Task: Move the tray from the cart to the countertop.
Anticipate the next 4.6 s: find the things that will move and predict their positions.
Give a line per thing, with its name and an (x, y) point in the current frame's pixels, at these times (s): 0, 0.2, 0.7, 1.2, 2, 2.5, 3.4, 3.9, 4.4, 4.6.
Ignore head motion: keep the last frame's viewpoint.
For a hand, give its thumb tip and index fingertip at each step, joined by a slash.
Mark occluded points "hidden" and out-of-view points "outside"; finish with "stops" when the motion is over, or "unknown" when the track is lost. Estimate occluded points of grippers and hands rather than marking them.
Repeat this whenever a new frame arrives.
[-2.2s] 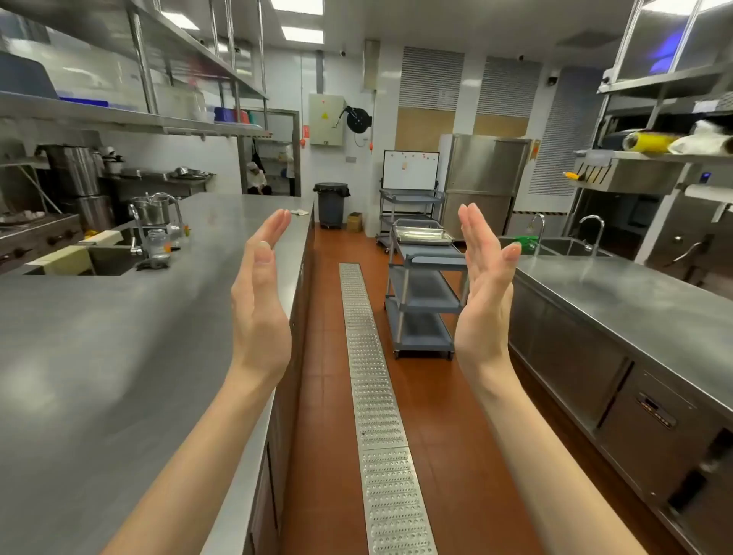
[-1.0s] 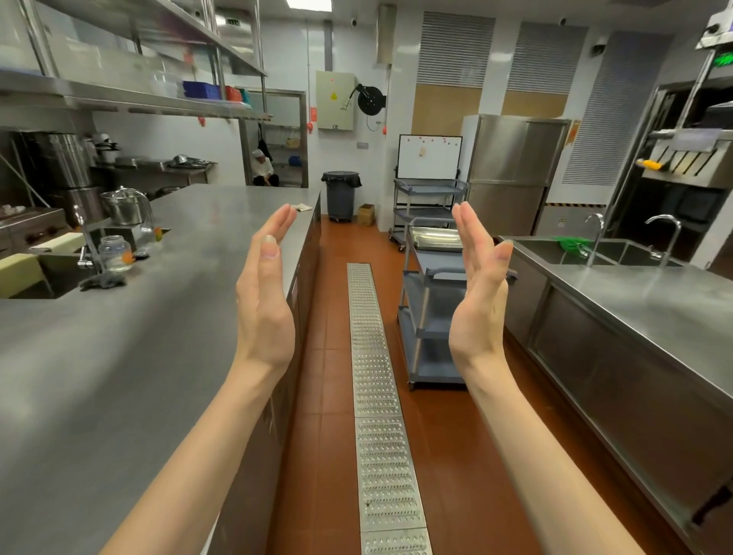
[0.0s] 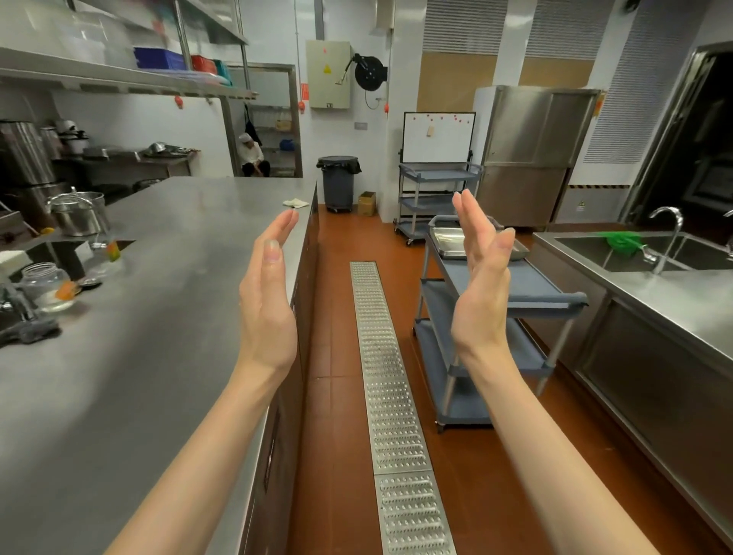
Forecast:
left hand: (271, 243)/(289, 211) (306, 203)/(319, 182) (336, 174)/(343, 160) (326, 156)/(331, 148) (333, 147)/(337, 142) (344, 141)/(347, 137) (384, 145)/(391, 143) (426, 153)/(436, 153) (452, 171)/(461, 171) (456, 179)/(465, 181)
right hand: (504, 230)/(468, 196) (477, 198)/(453, 175) (445, 167)/(431, 155) (403, 149)/(395, 142) (387, 144)/(382, 137) (389, 141)/(385, 135) (404, 142)/(414, 142) (441, 150)/(455, 152) (466, 174)/(477, 175) (470, 186)/(480, 188)

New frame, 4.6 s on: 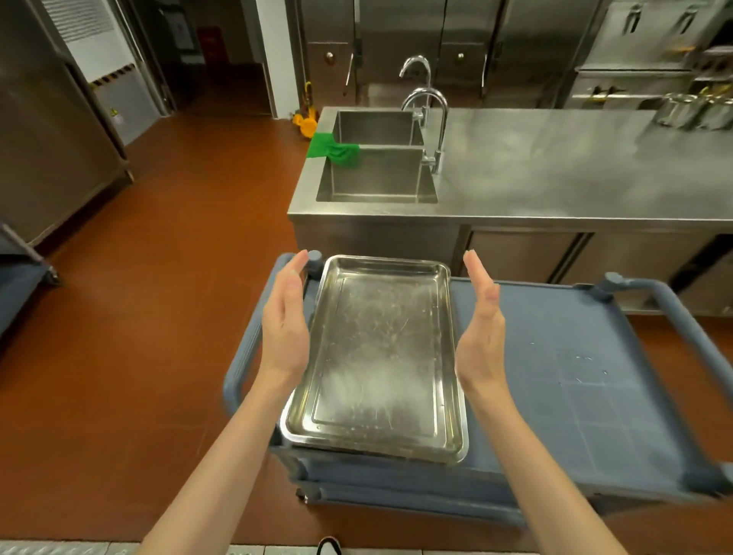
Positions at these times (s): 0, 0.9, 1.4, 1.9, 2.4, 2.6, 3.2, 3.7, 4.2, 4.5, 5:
stainless steel tray: (379, 349) (379, 349) (381, 350) (382, 350) (386, 342) (398, 335) (455, 337) (564, 389) outside outside hidden
left hand: (294, 276)/(306, 253) (305, 354)/(300, 345) (302, 379)/(298, 366) (300, 374)/(294, 369) (305, 356)/(302, 368) (309, 356)/(306, 369) (353, 340)/(355, 350) (444, 347)/(441, 363) (647, 488)/(634, 505) outside unknown
right hand: (491, 284)/(469, 257) (448, 375)/(463, 363) (455, 394)/(462, 391) (457, 390)/(464, 391) (469, 377)/(472, 405) (486, 371)/(492, 402) (565, 396)/(565, 441) (732, 543)/outside outside unknown

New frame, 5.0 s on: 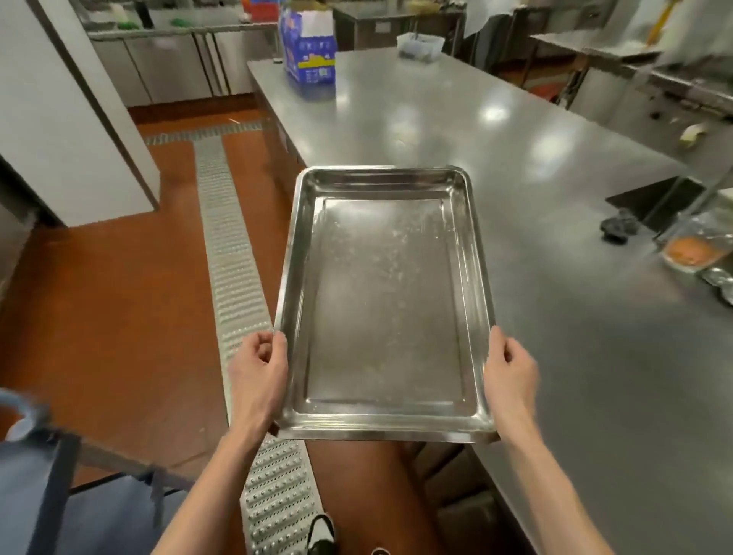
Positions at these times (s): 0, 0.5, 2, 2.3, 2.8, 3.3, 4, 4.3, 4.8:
stainless steel tray: (384, 298) (487, 284) (656, 420) (651, 432) (652, 432) (644, 437) stops
left hand: (279, 331)/(286, 344) (392, 294)/(391, 302) (534, 385)/(526, 388) (531, 393)/(525, 395) (530, 396)/(524, 398) (544, 381)/(538, 374) (570, 289)/(582, 283) (534, 265)/(546, 253) (421, 249)/(423, 232)
right hand: (497, 329)/(499, 366) (593, 386)/(572, 420) outside outside outside outside outside outside (601, 275)/(568, 251)

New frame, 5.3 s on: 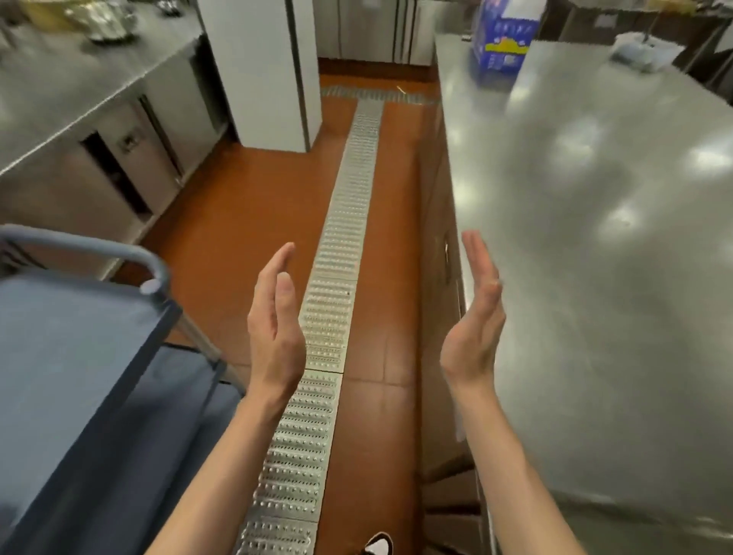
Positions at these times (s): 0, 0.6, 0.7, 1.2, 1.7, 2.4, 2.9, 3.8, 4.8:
left hand: (281, 275)/(290, 247) outside outside outside outside outside outside outside outside
right hand: (497, 275)/(467, 232) (110, 351)/(114, 282) (18, 392)/(38, 313) outside outside outside outside outside outside

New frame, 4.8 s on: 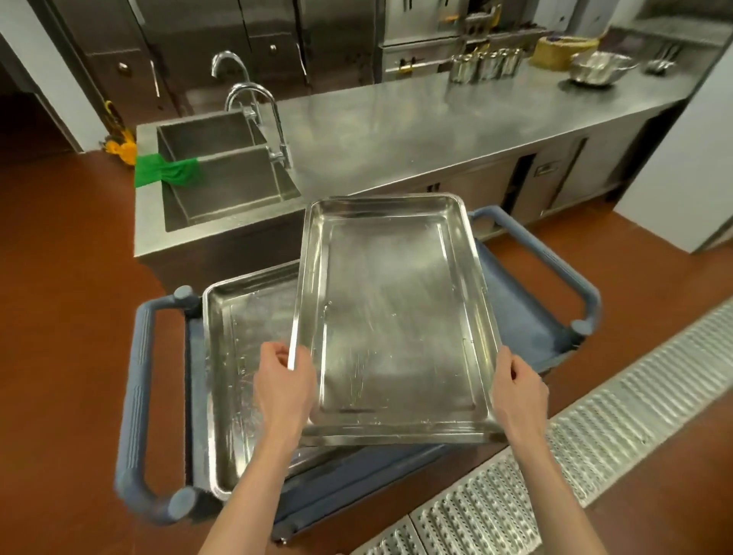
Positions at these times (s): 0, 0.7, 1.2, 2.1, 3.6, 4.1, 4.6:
stainless steel tray: (395, 315) (636, 378) outside outside hidden hidden hidden
left hand: (300, 348)/(297, 349) (504, 362)/(497, 364) (702, 435)/(682, 429) outside unknown
right hand: (504, 349)/(497, 384) outside outside unknown

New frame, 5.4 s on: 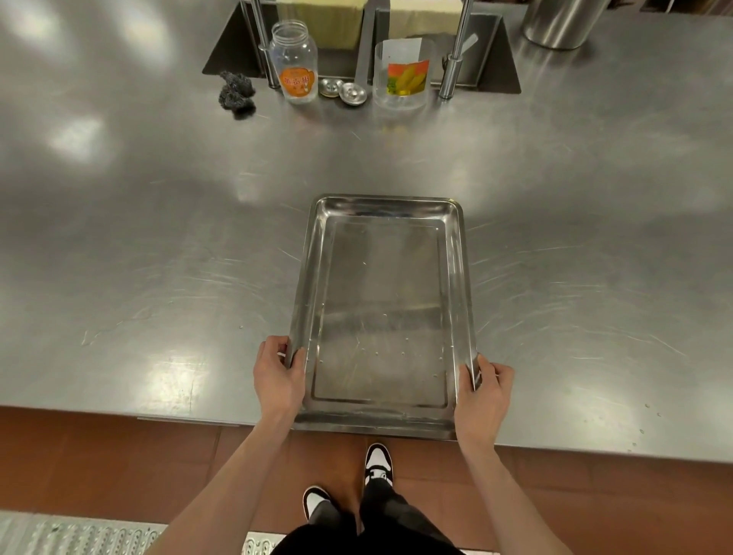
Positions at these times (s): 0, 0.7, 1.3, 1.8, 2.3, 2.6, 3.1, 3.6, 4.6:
stainless steel tray: (383, 309) (393, 320) (393, 320) (393, 320) (393, 320) hidden hidden hidden hidden
left hand: (302, 350)/(294, 346) (286, 319)/(283, 306) (24, 384)/(30, 321) unknown
right hand: (464, 371)/(476, 360) (485, 329)/(481, 303) (355, 284)/(307, 212) unknown

